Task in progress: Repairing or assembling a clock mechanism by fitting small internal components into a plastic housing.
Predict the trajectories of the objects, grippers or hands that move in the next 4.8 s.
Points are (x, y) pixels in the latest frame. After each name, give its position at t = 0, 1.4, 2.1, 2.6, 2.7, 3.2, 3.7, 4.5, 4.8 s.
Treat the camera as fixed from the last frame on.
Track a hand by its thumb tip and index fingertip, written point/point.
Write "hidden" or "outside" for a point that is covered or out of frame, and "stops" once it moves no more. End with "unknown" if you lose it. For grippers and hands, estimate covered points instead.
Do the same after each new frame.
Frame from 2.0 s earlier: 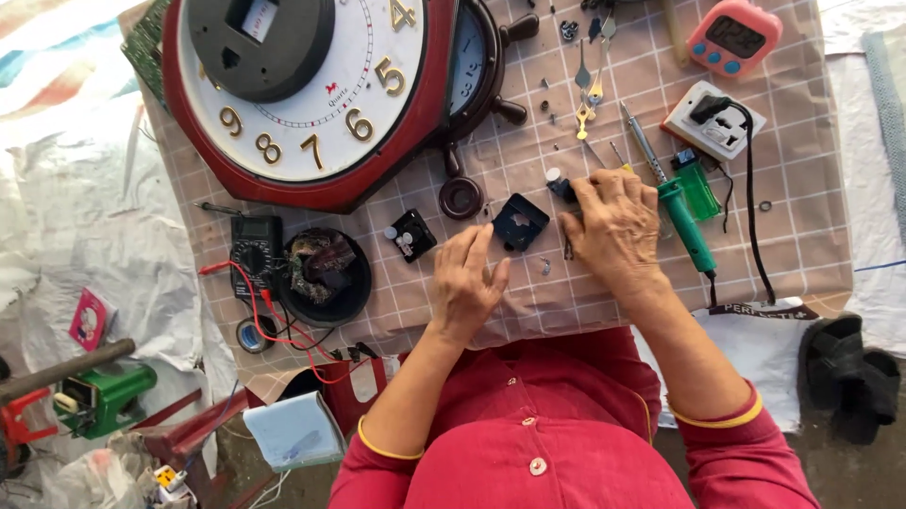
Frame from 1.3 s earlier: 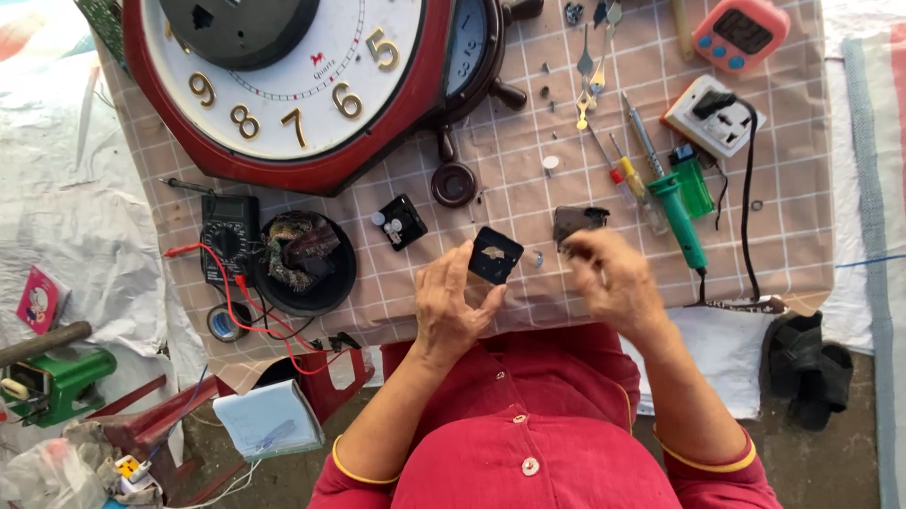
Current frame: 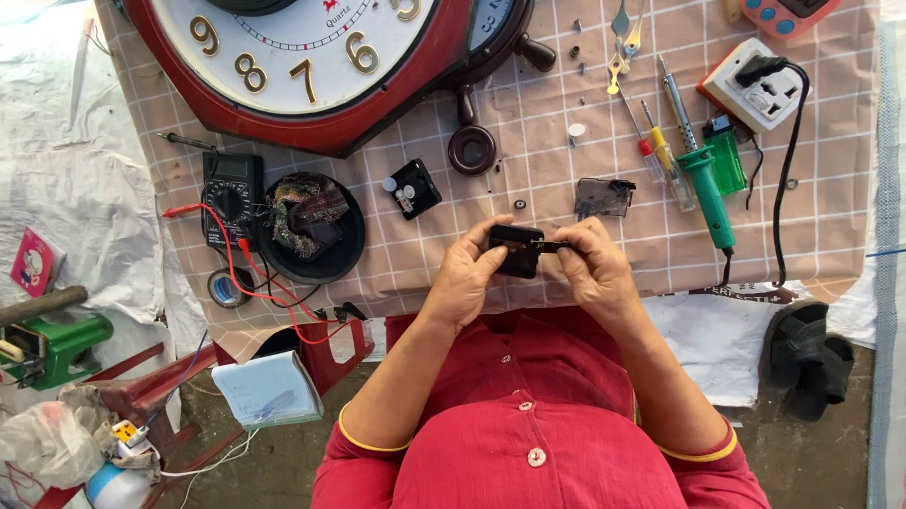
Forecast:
small flat black insert plate: (544, 246) (545, 264) (514, 265) (512, 263) (510, 261) (520, 257) stops
left hand: (510, 251)/(510, 214) (500, 250)/(510, 222) (495, 250)/(505, 223) (510, 264)/(502, 223) (507, 262)/(497, 221) (512, 259)/(501, 221) (523, 259)/(515, 227) (535, 271)/(516, 230) (531, 271)/(517, 230)
right hand: (562, 246)/(552, 235) (551, 273)/(549, 246) (519, 275)/(516, 249) (517, 275)/(515, 253) (521, 273)/(516, 247) (536, 265)/(541, 233) (543, 261)/(543, 229) (539, 263)/(541, 233) (541, 275)/(535, 255)

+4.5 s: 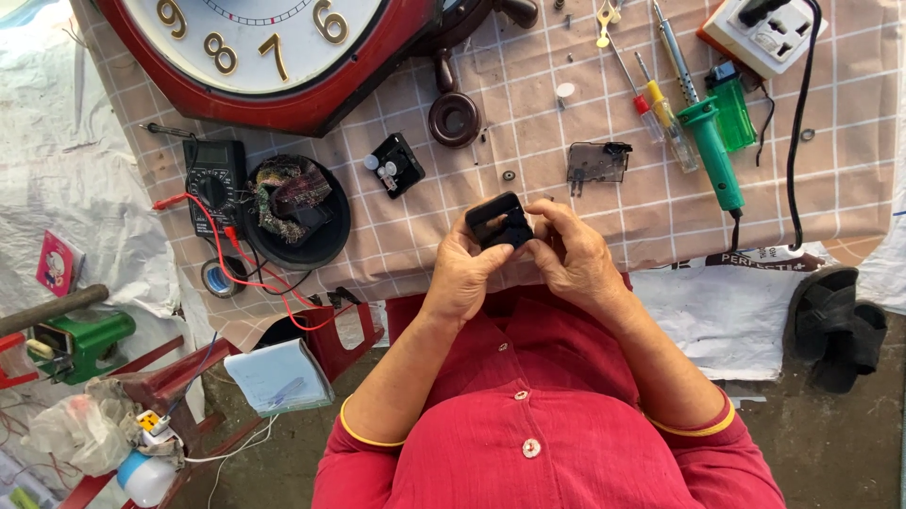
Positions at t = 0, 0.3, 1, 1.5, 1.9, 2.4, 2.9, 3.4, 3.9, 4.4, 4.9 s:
small flat black insert plate: (512, 235) (510, 233) (504, 227) (505, 226) (505, 225) (538, 216) (510, 227) stops
left hand: (520, 249)/(498, 205) (517, 248)/(502, 206) (484, 205)/(497, 189) (481, 209)/(494, 185) (480, 210)/(493, 186) (480, 208)/(491, 184) (481, 209)/(493, 183) (482, 210)/(494, 184) (495, 220)/(495, 185) stops
right hand: (527, 240)/(527, 208) (525, 252)/(518, 231) (503, 238)/(503, 211) (503, 239)/(509, 212) (502, 234)/(509, 210) (536, 230)/(542, 201) (508, 237)/(509, 213) (506, 233)/(510, 209) (507, 234)/(514, 210) (523, 232)/(524, 209) (510, 232)/(506, 213)

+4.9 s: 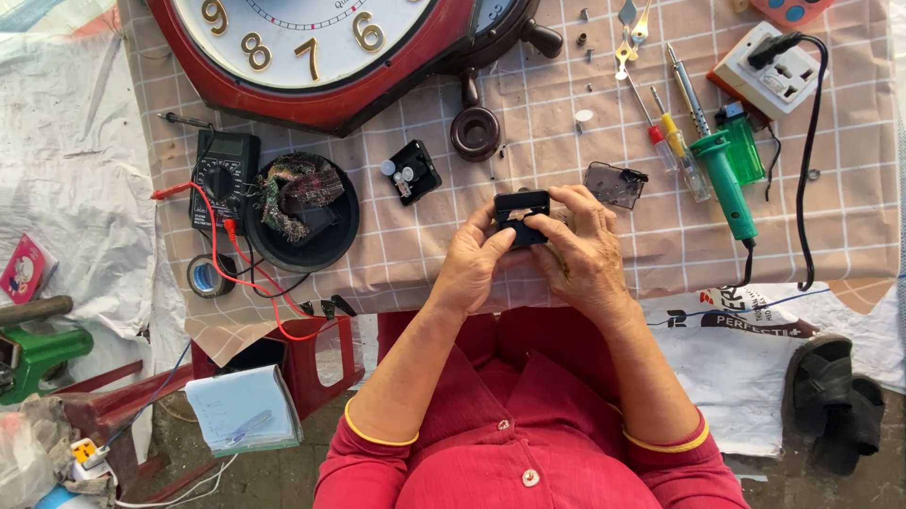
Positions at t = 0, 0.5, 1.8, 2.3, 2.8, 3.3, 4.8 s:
black square clock movement housing: (521, 219) (518, 217) (529, 219) (554, 187) (540, 169) (538, 169) (497, 169)
left hand: (514, 228)/(512, 196) (522, 232)/(513, 196) (538, 239)/(536, 212) (545, 212)/(556, 190) (537, 196)/(544, 185) (538, 192)/(544, 172) (455, 132)/(526, 122)
right hand: (528, 241)/(526, 219) (538, 237)/(535, 215) (555, 240)/(569, 199) (573, 221)/(590, 178) (555, 199)/(577, 146) (559, 199)/(574, 148) (622, 192)/(615, 173)

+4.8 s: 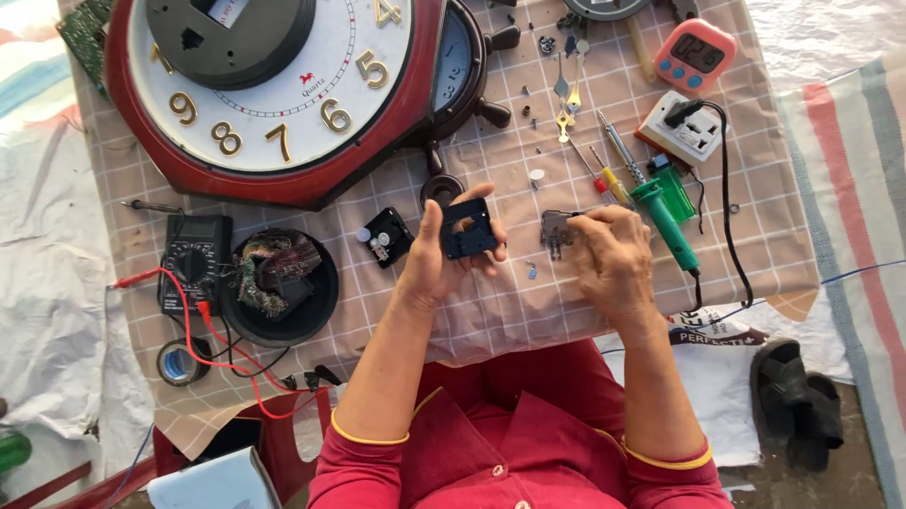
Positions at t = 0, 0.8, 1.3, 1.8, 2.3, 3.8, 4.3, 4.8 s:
black square clock movement housing: (467, 229) (463, 229) (474, 234) (478, 235) (464, 230) (501, 317) stops
thin metal contact strip: (555, 249) (526, 256) (506, 261) hidden hidden hidden (510, 316) (512, 314)
left hand: (426, 201)/(488, 185) (419, 197)/(488, 186) (448, 212)/(494, 194) (460, 215)/(495, 197) (428, 200)/(487, 191) (472, 312)/(503, 282) (465, 306)/(504, 284) (464, 301)/(503, 284)
right hand: (580, 239)/(572, 224) (499, 247)/(499, 242) (490, 245)/(485, 242) (482, 243)/(478, 241) (539, 231)/(536, 226) (512, 335)/(504, 330) (524, 329)/(519, 324) (522, 328)/(522, 324)

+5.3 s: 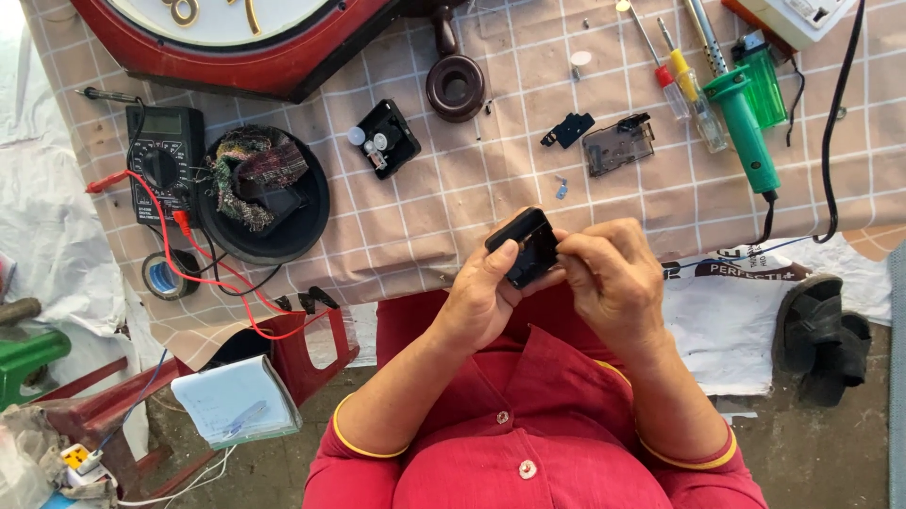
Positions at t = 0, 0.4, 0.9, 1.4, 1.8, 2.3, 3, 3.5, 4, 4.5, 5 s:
black square clock movement housing: (524, 247) (519, 245) (519, 242) (512, 244) (503, 245) (523, 250) stops
left hand: (513, 242)/(533, 214) (510, 242)/(529, 205) (510, 240)/(523, 200) (544, 263)/(542, 212) (551, 256)/(538, 218) (486, 231)/(546, 217) (499, 235)/(542, 209) (506, 248)/(542, 211) (504, 254)/(539, 214) (507, 255)/(539, 214) (487, 220)/(548, 211)
right hand: (562, 249)/(561, 248) (548, 248)/(549, 237) (543, 238)/(542, 237) (569, 247)/(565, 250) (548, 261)/(553, 251) (533, 274)/(531, 275) (530, 279)/(527, 279) (532, 277)/(530, 277) (526, 275)/(525, 273) (525, 277)/(525, 273) (575, 245)/(575, 249)

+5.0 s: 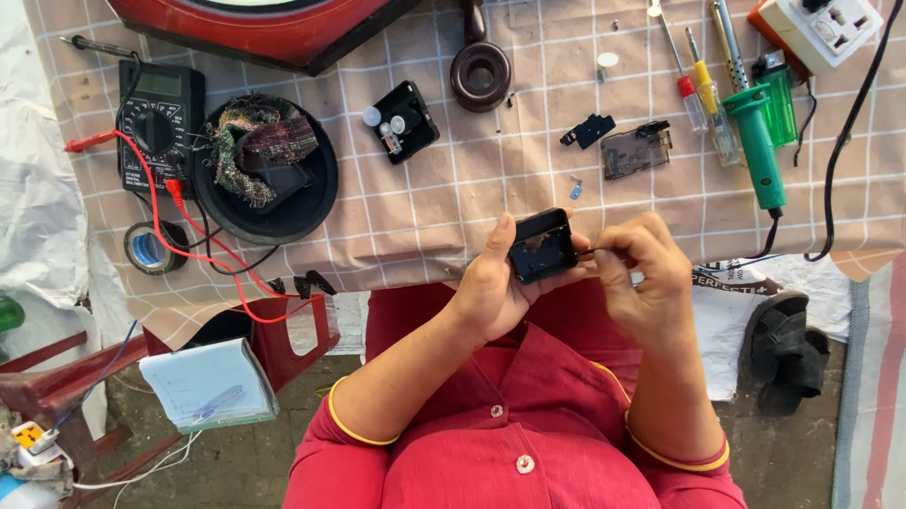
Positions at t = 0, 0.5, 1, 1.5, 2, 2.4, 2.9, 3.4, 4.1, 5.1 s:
black square clock movement housing: (541, 246) (544, 246) (544, 238) (531, 236) (546, 218) (570, 179) (576, 80) (571, 95) (564, 113) (581, 97)
left hand: (508, 214)/(569, 209) (522, 225)/(565, 213) (566, 253)/(563, 238) (550, 233)/(547, 227) (552, 223)/(553, 213) (590, 190)/(580, 168) (589, 108)/(584, 83) (553, 135)/(565, 102) (585, 139)/(569, 109) (579, 139)/(582, 127)
right hand: (595, 245)/(595, 249) (567, 253)/(566, 252) (566, 243)/(569, 237) (600, 229)/(595, 227) (580, 236)/(573, 227) (655, 202)/(642, 186) (679, 147)/(662, 139) (589, 227)/(586, 234) (685, 136)/(652, 140) (657, 146)/(641, 151)

